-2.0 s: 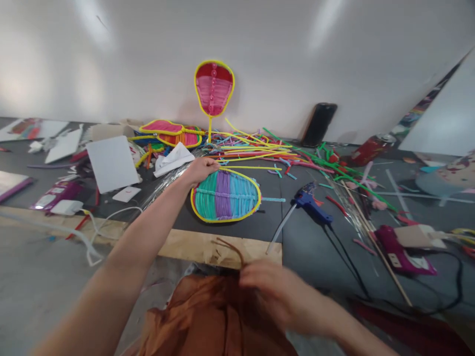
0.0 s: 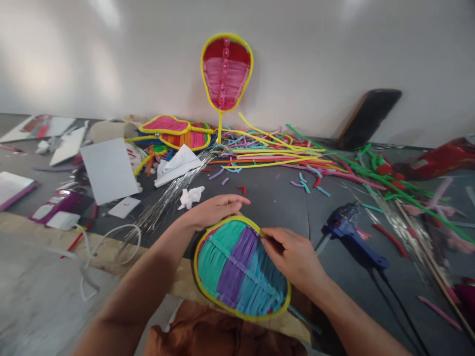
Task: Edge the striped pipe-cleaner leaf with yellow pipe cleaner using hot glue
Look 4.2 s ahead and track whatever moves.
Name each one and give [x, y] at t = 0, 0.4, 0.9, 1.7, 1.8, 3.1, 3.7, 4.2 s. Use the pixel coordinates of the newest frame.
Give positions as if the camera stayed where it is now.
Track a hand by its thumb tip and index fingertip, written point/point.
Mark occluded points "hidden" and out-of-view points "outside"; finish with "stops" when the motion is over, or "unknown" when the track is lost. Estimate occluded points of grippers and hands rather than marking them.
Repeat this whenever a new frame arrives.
yellow pipe cleaner: [264, 236] [265, 234] [284, 239] [308, 235] [293, 246] [288, 239] stops
blue hot glue gun: [352, 233] [352, 233] [352, 233] [397, 197] [445, 200] [293, 223] stops
left hand: [244, 206]/[250, 204] [244, 220]/[252, 214] [247, 222]/[255, 222] [247, 223]/[254, 219] [247, 223]/[254, 219] stops
right hand: [265, 237]/[258, 235] [266, 237]/[258, 233] [283, 225]/[277, 218] [379, 212]/[400, 184] [426, 205]/[429, 185] [299, 225]/[290, 221] [295, 222]/[292, 207] [291, 223]/[292, 213]

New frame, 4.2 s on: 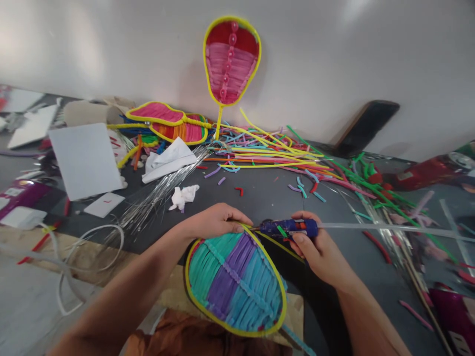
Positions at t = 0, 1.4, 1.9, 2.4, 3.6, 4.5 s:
yellow pipe cleaner: [284, 247] [286, 246] [293, 254] [289, 248] [291, 247] [293, 253]
blue hot glue gun: [290, 229] [291, 230] [295, 233] [291, 232] [295, 232] [302, 239]
right hand: [292, 230]/[292, 219] [293, 231]/[293, 222] [296, 236]/[294, 228] [293, 235]/[292, 232] [296, 234]/[296, 238] [300, 244]/[299, 240]

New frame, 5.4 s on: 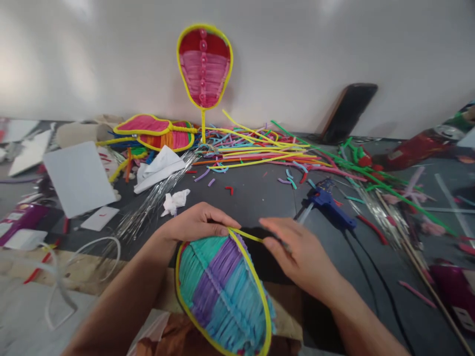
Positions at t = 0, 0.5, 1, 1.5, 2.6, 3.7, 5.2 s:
striped teal, purple and blue pipe-cleaner leaf: [221, 289] [223, 283] [224, 284] [223, 284] [225, 281] [231, 278] [241, 283]
yellow pipe cleaner: [261, 240] [252, 242] [250, 246] [253, 241] [250, 247] [253, 242] [252, 233]
left hand: [229, 233]/[238, 228] [232, 232]/[241, 228] [233, 231]/[243, 228] [234, 232]/[241, 231] [235, 228]/[240, 227] [228, 208]/[237, 215] [247, 229]/[249, 218]
right hand: [270, 237]/[260, 225] [257, 247]/[246, 238] [256, 248]/[244, 242] [258, 244]/[246, 233] [252, 253]/[241, 240] [257, 246]/[244, 237] [253, 239]/[242, 226]

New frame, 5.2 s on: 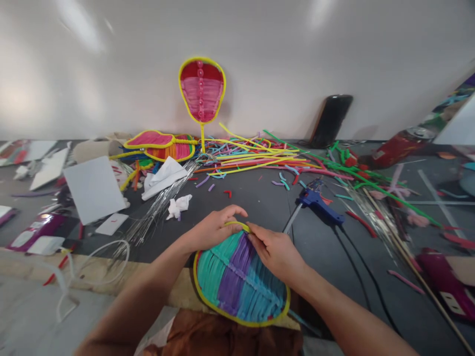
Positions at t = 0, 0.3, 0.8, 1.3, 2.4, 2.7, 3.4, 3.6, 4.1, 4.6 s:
striped teal, purple and blue pipe-cleaner leaf: [240, 276] [245, 256] [236, 248] [222, 260] [233, 280] [231, 290] [201, 314] [212, 252] [222, 249] [227, 240]
yellow pipe cleaner: [249, 230] [263, 218] [281, 239] [280, 256] [265, 234] [292, 288] [249, 328] [268, 308] [277, 316] [279, 323]
left hand: [244, 226]/[246, 217] [238, 210]/[245, 211] [229, 201]/[234, 200] [230, 211]/[236, 214] [240, 229]/[245, 228] [226, 236]/[229, 232] [190, 221]/[204, 217] [188, 196]/[212, 196] [209, 212]/[215, 203] [206, 190]/[220, 194]
right hand: [250, 235]/[240, 225] [262, 222]/[253, 211] [264, 219]/[256, 208] [261, 234]/[252, 218] [268, 234]/[257, 228] [276, 226]/[267, 225] [222, 268]/[220, 274] [248, 246]/[246, 243] [251, 243]/[253, 246] [256, 235]/[260, 238]

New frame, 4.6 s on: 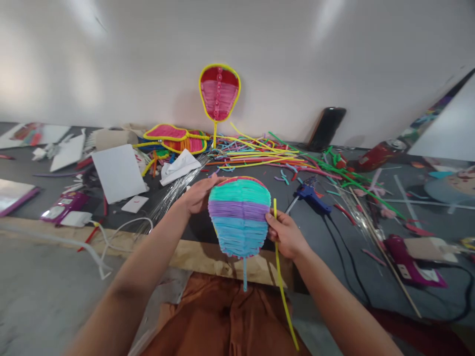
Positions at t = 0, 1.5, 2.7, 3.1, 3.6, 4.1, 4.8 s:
striped teal, purple and blue pipe-cleaner leaf: [240, 217] [246, 239] [241, 238] [243, 241] [241, 239] [235, 227] [233, 227]
yellow pipe cleaner: [279, 275] [297, 225] [289, 211] [284, 214] [284, 209] [317, 168] [304, 168]
left hand: [225, 176]/[234, 181] [253, 199]/[257, 206] [236, 199]/[238, 206] [238, 207]/[244, 202] [239, 209]/[240, 201] [229, 194]/[231, 191] [230, 192]/[235, 194]
right hand: [264, 213]/[265, 217] [263, 199]/[256, 202] [271, 211]/[262, 206] [273, 212]/[263, 209] [276, 210]/[267, 207] [281, 168]/[276, 166] [279, 129]/[276, 133]

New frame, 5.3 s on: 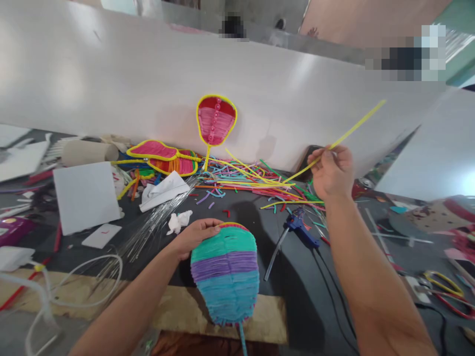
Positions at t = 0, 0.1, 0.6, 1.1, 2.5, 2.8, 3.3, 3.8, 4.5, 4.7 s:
striped teal, purple and blue pipe-cleaner leaf: [225, 271] [225, 271] [225, 271] [228, 281] [244, 290] [245, 291] [242, 289] [238, 283] [261, 244] [261, 255]
yellow pipe cleaner: [335, 143] [348, 136] [284, 200] [279, 223] [290, 236] [291, 237] [297, 247] [276, 247] [292, 253] [293, 267]
left hand: [225, 228]/[227, 227] [225, 228]/[227, 227] [226, 229]/[229, 227] [228, 235]/[235, 233] [244, 253]/[243, 240] [244, 244]/[243, 239] [243, 240]/[239, 232] [238, 235]/[231, 228] [232, 290]/[248, 289] [255, 311]/[278, 313]
right hand: [323, 149]/[330, 149] [340, 138]/[349, 138] [269, 200]/[265, 198] [259, 226]/[249, 225] [266, 236]/[254, 237] [269, 238]/[255, 239] [271, 246]/[256, 241] [264, 246]/[254, 236] [290, 223]/[289, 219] [288, 230]/[283, 226]

